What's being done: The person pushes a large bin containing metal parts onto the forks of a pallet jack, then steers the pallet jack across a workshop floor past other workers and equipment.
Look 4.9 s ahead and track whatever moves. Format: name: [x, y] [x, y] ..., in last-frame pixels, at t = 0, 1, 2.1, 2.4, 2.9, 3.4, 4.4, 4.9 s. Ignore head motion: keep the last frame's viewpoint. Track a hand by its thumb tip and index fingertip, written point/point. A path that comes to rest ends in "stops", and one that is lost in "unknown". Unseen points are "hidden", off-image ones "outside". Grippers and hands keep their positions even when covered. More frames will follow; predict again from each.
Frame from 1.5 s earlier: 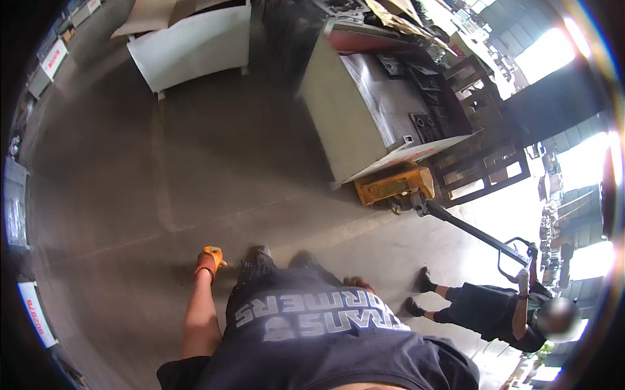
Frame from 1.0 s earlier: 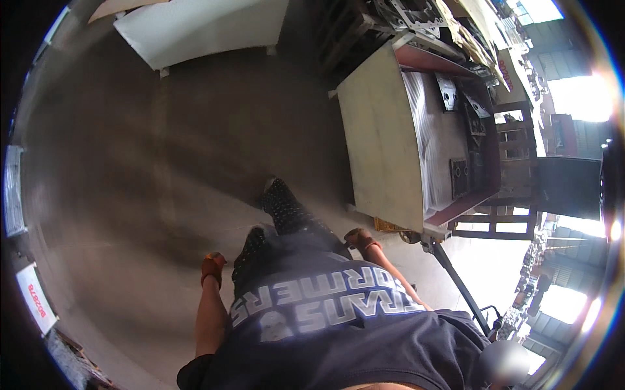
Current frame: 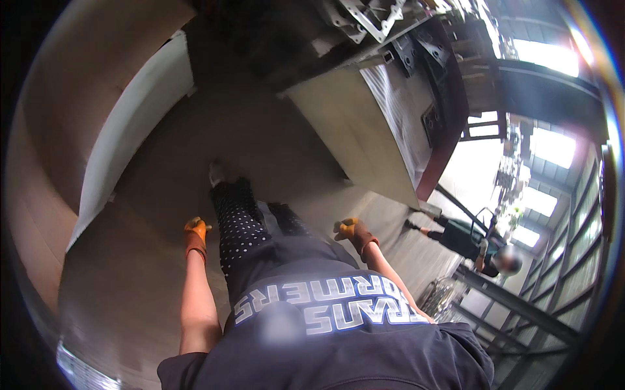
left hand: [200, 220]/[199, 217] [204, 195]/[206, 197] [263, 150]/[262, 143] [211, 182]/[209, 179] [210, 174]/[207, 169] stops
right hand: [340, 226]/[337, 227] [337, 258]/[336, 255] [315, 260]/[318, 259] [315, 259]/[318, 259] [313, 256]/[317, 256] [318, 255]/[322, 253] stops

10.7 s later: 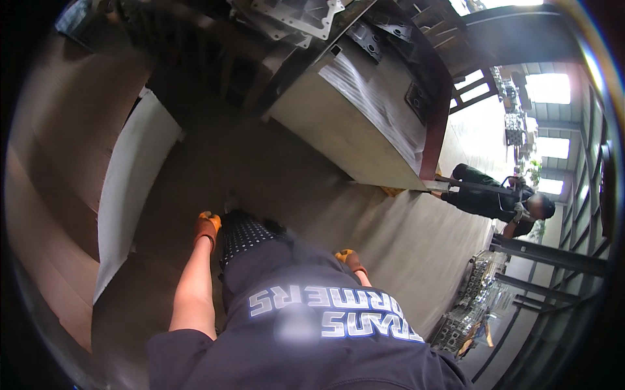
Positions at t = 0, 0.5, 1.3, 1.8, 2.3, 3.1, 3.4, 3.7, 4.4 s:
large metal bin with red interior: [363, 102] [363, 102] [363, 102] [363, 102] [363, 102] [368, 81] stops
left hand: [216, 216]/[211, 214] [209, 204]/[209, 205] [264, 198]/[262, 198] [297, 207]/[293, 204] [346, 163]/[338, 156] [343, 115]/[325, 119] [335, 121]/[326, 124] [337, 123]/[328, 126] [336, 124]/[330, 127]
right hand: [332, 255]/[338, 253] [329, 258]/[331, 258] [331, 278]/[330, 277] [317, 280]/[316, 278] [400, 239]/[399, 239] [422, 172]/[421, 177] [428, 177]/[428, 181] [429, 178]/[429, 182] [434, 179]/[432, 183]

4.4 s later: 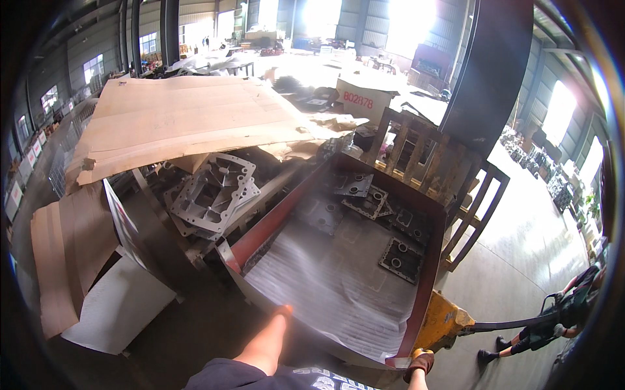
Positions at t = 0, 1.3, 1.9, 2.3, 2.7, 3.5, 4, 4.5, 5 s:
large metal bin with red interior: [337, 258] [352, 261] [350, 271] [340, 266] [340, 271] [346, 268] [348, 270] stops
left hand: [292, 309]/[290, 311] [274, 314]/[271, 313] [263, 312]/[259, 311] [269, 292]/[268, 298] [236, 280]/[219, 274] [218, 238]/[210, 237] [209, 230]/[204, 229] stops
right hand: [423, 349]/[423, 354] [416, 348]/[418, 353] [412, 349]/[413, 355] [412, 342]/[414, 346] [420, 345]/[420, 350] [420, 353]/[418, 358] [410, 351]/[413, 355] [410, 356]/[410, 360] [407, 356]/[411, 357]

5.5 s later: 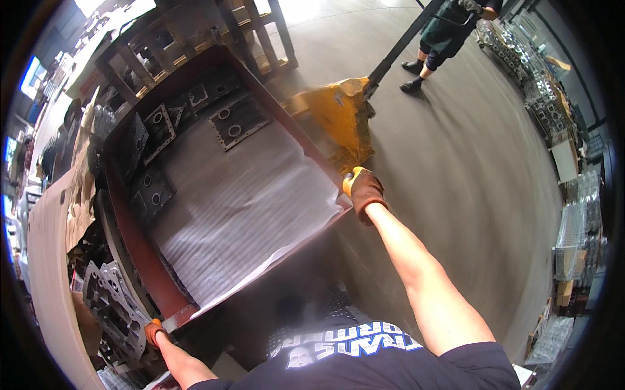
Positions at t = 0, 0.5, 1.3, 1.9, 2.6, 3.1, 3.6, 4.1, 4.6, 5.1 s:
large metal bin with red interior: [225, 183] [220, 183] [218, 185] [218, 184] [220, 184] [218, 184] [213, 187] [214, 186] [212, 186] [208, 188]
left hand: [161, 328]/[162, 334] [160, 330]/[158, 333] [161, 331]/[160, 337] [161, 334]/[157, 336] [163, 337]/[160, 342] [169, 342]/[167, 344] [158, 337]/[155, 339] [147, 319]/[152, 322] [150, 317]/[151, 318] [147, 319]/[149, 323]
right hand: [348, 181]/[354, 178] [349, 176]/[354, 176] [349, 177]/[353, 177] [349, 174]/[354, 175] [350, 172]/[355, 173] [351, 170]/[355, 170] [349, 168]/[354, 170] [350, 166]/[356, 166] stops

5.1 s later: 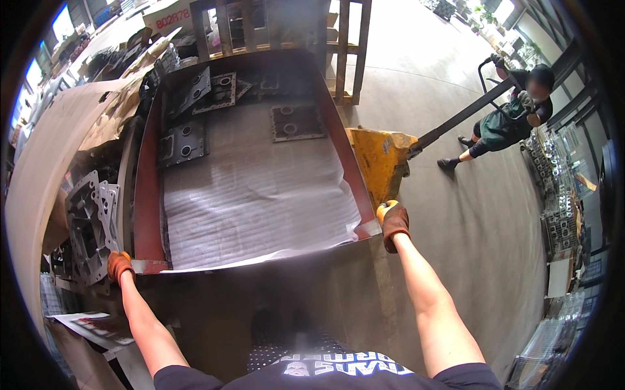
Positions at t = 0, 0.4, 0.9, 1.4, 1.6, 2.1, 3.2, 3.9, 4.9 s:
large metal bin with red interior: [252, 166] [255, 169] [260, 173] [260, 172] [263, 175] [262, 180] [254, 186] [248, 188] [228, 199]
left hand: [120, 252]/[120, 258] [118, 252]/[118, 258] [121, 248]/[119, 254] [120, 246]/[120, 252] [122, 246]/[121, 251] [122, 258]/[118, 259] [120, 223]/[121, 226] [126, 215]/[125, 217] [135, 229]/[134, 231]
right hand: [382, 205]/[386, 207] [382, 202]/[384, 205] [387, 201]/[389, 201] [384, 199]/[386, 200] [384, 198]/[386, 199] [377, 197]/[382, 197] [357, 198]/[365, 193] [347, 202]/[354, 197] [335, 211]/[340, 209]

